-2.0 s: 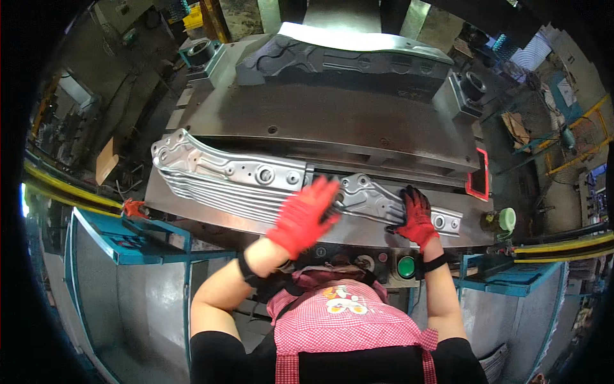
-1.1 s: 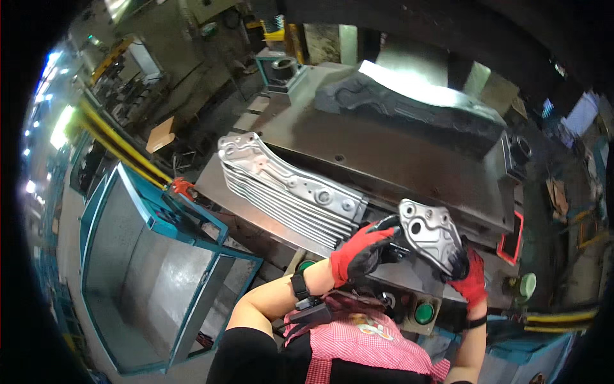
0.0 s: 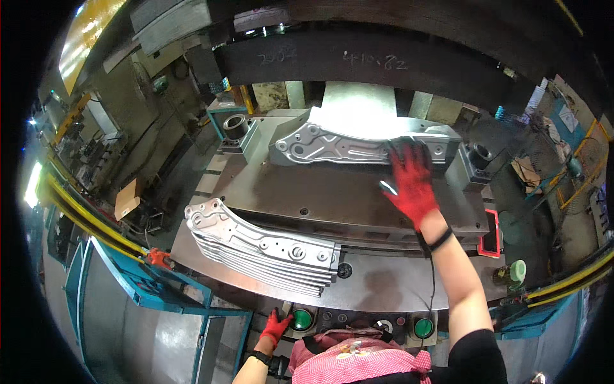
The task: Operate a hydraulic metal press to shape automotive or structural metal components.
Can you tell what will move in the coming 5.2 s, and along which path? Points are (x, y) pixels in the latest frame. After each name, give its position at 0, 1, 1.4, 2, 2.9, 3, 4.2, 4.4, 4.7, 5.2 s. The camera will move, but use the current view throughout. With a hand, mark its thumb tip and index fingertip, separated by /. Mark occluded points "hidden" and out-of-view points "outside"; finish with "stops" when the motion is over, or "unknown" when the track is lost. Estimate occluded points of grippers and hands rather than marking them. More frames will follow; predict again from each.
stamped silver metal bracket: (365, 149) (354, 147) (354, 147) (354, 147) (355, 147) (355, 146) (268, 221) (268, 216) (275, 210) (266, 209)
left hand: (293, 317)/(274, 307) (296, 320)/(273, 302) (298, 320)/(273, 300) (299, 319)/(275, 299) (345, 165)/(350, 133) (356, 158)/(362, 127) (258, 232)/(259, 206) (248, 225)/(232, 205) stops
right hand: (389, 187)/(397, 146) (416, 329)/(434, 319) (416, 331)/(438, 320) (416, 328)/(435, 318) (408, 291)/(426, 270) (407, 290)/(425, 270) (414, 286)/(429, 267) stops

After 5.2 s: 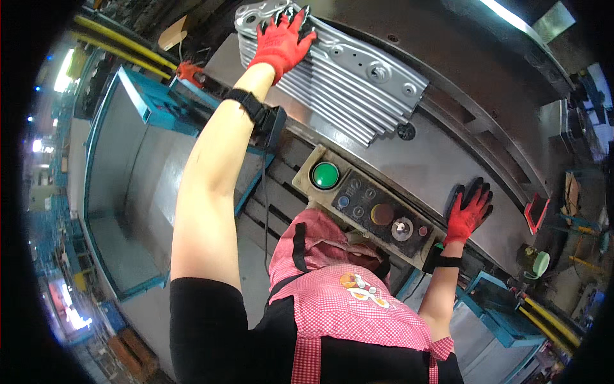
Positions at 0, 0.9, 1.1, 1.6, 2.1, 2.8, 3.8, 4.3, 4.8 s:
stack of stamped silver metal brackets: (328, 79) (301, 57) (305, 59) (295, 74) (292, 73) (304, 104) (323, 117) (312, 125) (305, 132)
left hand: (313, 36)/(302, 9) (260, 17)/(276, 16) (261, 20)/(276, 19) (225, 52)/(242, 52) (219, 61)/(235, 57) (218, 111)/(235, 105) (250, 110)/(268, 113) (249, 137)/(267, 142) (252, 165)/(268, 171)
right hand: (460, 193)/(483, 184) (429, 102)/(450, 92) (427, 115)/(436, 109) (432, 98)/(439, 90) (316, 101)/(318, 73) (307, 116)/(309, 94) (328, 113)/(383, 135) (322, 128)/(374, 134) (311, 128)/(365, 118)

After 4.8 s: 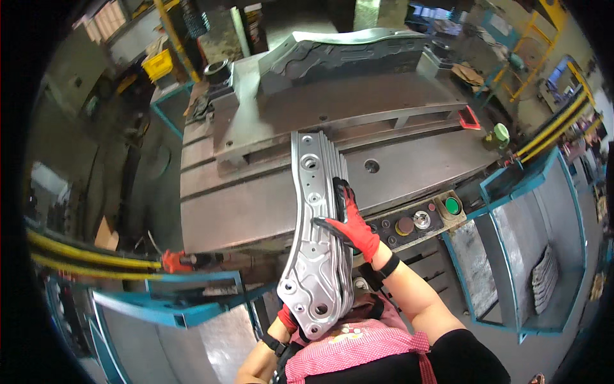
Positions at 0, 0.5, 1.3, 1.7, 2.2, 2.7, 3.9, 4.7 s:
stack of stamped silver metal brackets: (317, 230) (325, 237) (331, 234) (328, 227) (262, 345) (233, 382) (174, 330) (183, 300)
left hand: (303, 287)/(314, 281) (315, 269)/(329, 266) (329, 221)/(351, 228) (324, 218)/(348, 217) (262, 348)/(272, 328) (248, 376)/(252, 364) (178, 333)/(186, 324) (178, 313)/(184, 316)
right hand: (322, 222)/(345, 184) (327, 224)/(342, 182) (351, 241)/(352, 214) (354, 240)/(348, 226) (316, 347)/(282, 312) outside/(248, 366) (176, 322)/(177, 323) (207, 319)/(200, 306)

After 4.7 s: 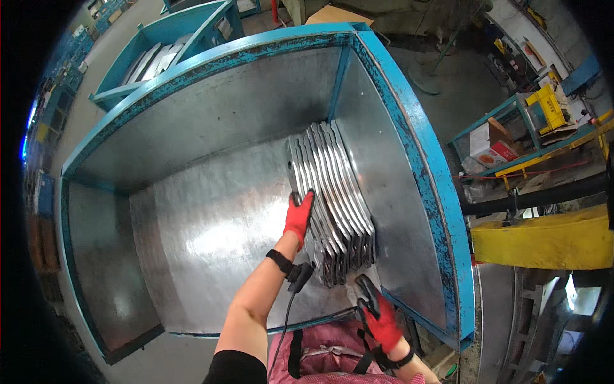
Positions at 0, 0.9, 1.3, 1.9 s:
stack of stamped silver metal brackets: (333, 204) (331, 190) (321, 214) (321, 214)
left hand: (305, 194)/(294, 193) (313, 228)/(298, 214) (240, 239)/(256, 235) (310, 310)/(301, 286)
right hand: (365, 304)/(374, 282) (356, 251)/(349, 248) (305, 328)/(301, 318) (293, 364)/(304, 353)

